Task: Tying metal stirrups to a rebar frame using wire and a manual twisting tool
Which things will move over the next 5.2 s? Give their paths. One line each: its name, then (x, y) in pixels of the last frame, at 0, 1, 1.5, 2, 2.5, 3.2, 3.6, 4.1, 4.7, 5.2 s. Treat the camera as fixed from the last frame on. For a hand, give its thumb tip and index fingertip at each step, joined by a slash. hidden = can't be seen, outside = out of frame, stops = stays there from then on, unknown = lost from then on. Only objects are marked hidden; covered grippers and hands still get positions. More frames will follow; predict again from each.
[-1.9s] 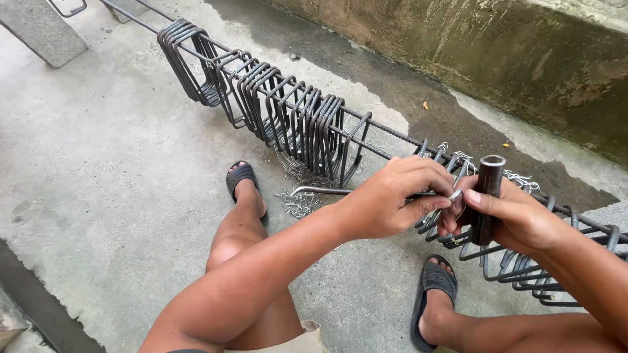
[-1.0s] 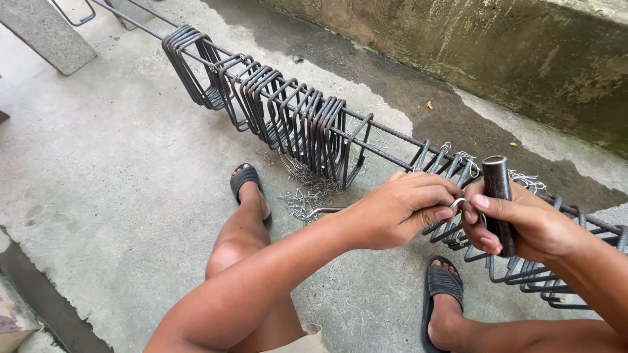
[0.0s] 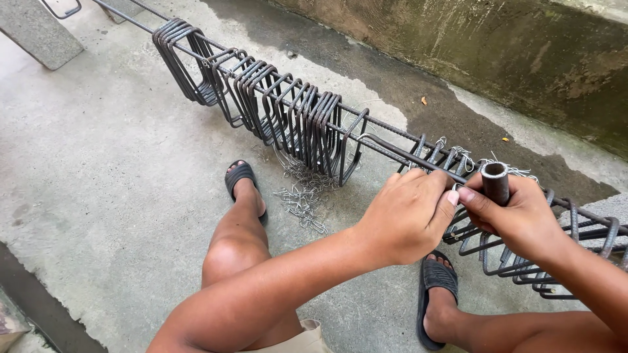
T-handle wire twisting tool: (496, 184) (467, 207) (461, 237) (470, 181) (493, 180) (403, 290) (359, 259) (369, 264) stops
piece of tie wire: (455, 188) (436, 209) (431, 248) (427, 199) (443, 180) (387, 144) (358, 144) (372, 145) (427, 159) (444, 170)
left hand: (454, 198)/(444, 199) (434, 199)/(436, 228) (433, 241)/(423, 268) (400, 171)/(414, 188) (450, 189)/(453, 185) (381, 154)/(383, 145) (350, 150)/(357, 151) (361, 151)/(369, 149) (427, 158)/(430, 154) (439, 178)/(439, 173)
right hand: (468, 197)/(467, 204) (447, 220)/(453, 234) (466, 264)/(471, 258) (448, 227)/(465, 236) (450, 218)/(463, 238) (418, 299)/(422, 295) (361, 288)/(363, 279) (372, 257)/(371, 249) (439, 189)/(433, 195) (451, 194)/(446, 186)

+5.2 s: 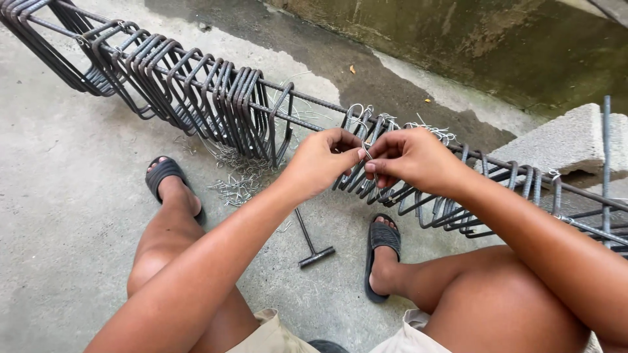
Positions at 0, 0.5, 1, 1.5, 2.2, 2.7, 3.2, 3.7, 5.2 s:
piece of tie wire: (364, 145) (365, 143) (362, 143) (357, 135) (349, 106) (404, 168) (423, 169) (409, 170) (374, 226)
left hand: (360, 155)/(361, 149) (357, 138)/(361, 137) (358, 164)/(350, 168) (354, 160)/(357, 156) (357, 121)/(368, 121) (406, 170)/(395, 202) (419, 186)/(412, 198) (402, 189)/(386, 204) (373, 234)/(357, 258)
right hand: (373, 168)/(368, 161) (385, 174)/(378, 173) (388, 173)/(390, 181) (389, 174)/(393, 180) (389, 136)/(381, 133) (390, 144)/(400, 172) (428, 135)/(434, 173) (412, 134)/(416, 177) (381, 221)/(403, 224)

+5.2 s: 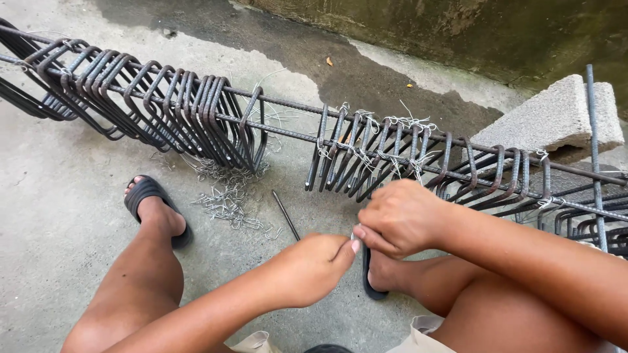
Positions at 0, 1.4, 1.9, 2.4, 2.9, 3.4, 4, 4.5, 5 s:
piece of tie wire: (353, 236) (350, 210) (341, 230) (335, 218) (343, 214) (344, 199) (351, 206) (348, 213) (344, 220)
left hand: (352, 247)/(338, 272) (338, 220)/(317, 249) (328, 235)/(315, 237) (326, 225)/(313, 224) (336, 223)/(317, 235) (343, 201)/(332, 220) (346, 212)/(330, 223) (378, 262)/(360, 262) (341, 224)/(330, 241)
right hand: (360, 230)/(384, 229) (361, 199)/(368, 229) (351, 231)/(361, 255) (348, 221)/(366, 232) (354, 216)/(381, 230) (359, 201)/(357, 187) (368, 218)/(360, 198) (359, 224)/(363, 222) (358, 226)/(347, 218)

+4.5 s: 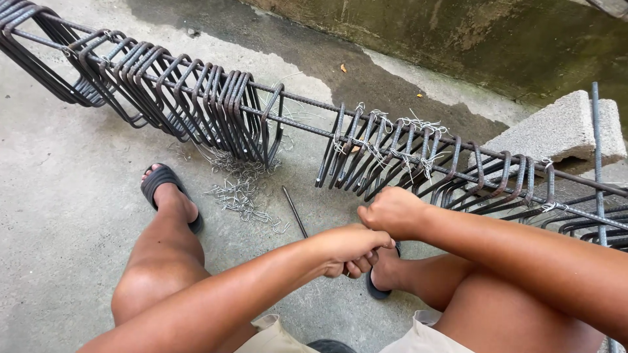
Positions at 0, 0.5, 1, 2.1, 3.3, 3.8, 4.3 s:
piece of tie wire: (362, 203) (358, 210) (359, 123) (324, 159) (318, 189) (339, 185) hidden
left hand: (390, 247)/(374, 245) (356, 212)/(344, 229) (364, 128)/(361, 111) (260, 74)/(284, 120) (302, 121)/(308, 162) (320, 111)/(325, 158) (372, 165)/(352, 206)
right hand: (371, 217)/(376, 216) (372, 217)/(361, 209) (359, 175)/(376, 177) (334, 168)/(338, 198) (337, 207)/(321, 214) (317, 228)/(346, 229) (315, 248)/(344, 247)

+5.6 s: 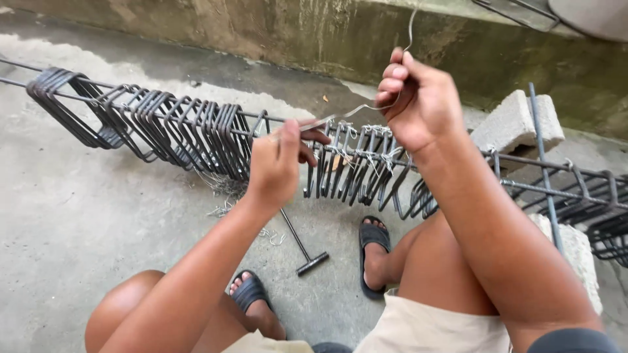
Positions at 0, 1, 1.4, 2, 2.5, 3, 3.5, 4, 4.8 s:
piece of tie wire: (378, 106) (366, 63) (410, 62) (403, 71) (357, 106) (374, 114) (367, 134) (365, 157) (381, 138)
left hand: (294, 122)/(321, 124) (364, 64)/(357, 79) (404, 61)/(401, 81) (396, 84)/(383, 82) (347, 109)/(338, 117) (351, 157)/(341, 164) (346, 189)/(344, 190) (362, 170)/(356, 193) (370, 147)/(358, 173)
right hand: (410, 54)/(401, 56) outside/(391, 24) outside/(441, 26) outside/(443, 34) (404, 59)/(390, 73) (378, 94)/(371, 114) (359, 126)/(359, 149) (362, 118)/(361, 149) (410, 71)/(412, 99)

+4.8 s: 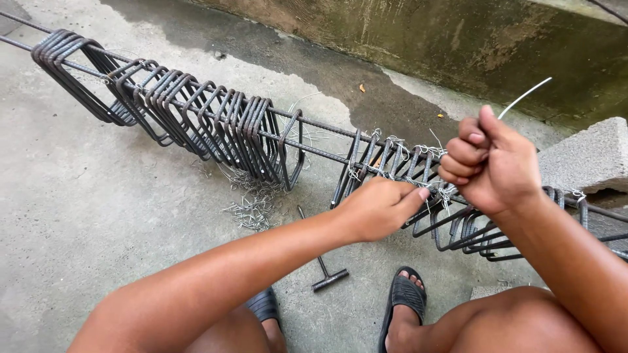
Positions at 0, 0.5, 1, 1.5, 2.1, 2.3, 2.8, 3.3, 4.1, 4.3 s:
piece of tie wire: (438, 182) (420, 188) (421, 201) (426, 197) (414, 191) (416, 127) (424, 185) (398, 156) (360, 177) (362, 160)
left hand: (423, 193)/(402, 218) (404, 201)/(388, 225) (400, 220)/(379, 245) (406, 216)/(384, 241) (400, 205)/(390, 226) (385, 183)/(394, 200) (392, 204)/(403, 219) (367, 156)/(365, 177) (383, 102)/(368, 131) (373, 99)/(363, 127)
right hand: (488, 102)/(486, 140) (459, 128)/(450, 153) (427, 149)/(433, 165) (446, 132)/(456, 169) (438, 121)/(442, 155) (433, 129)/(431, 112) (420, 148)/(425, 136) (422, 162)/(419, 161) (355, 194)/(365, 209) (364, 188)/(372, 200)

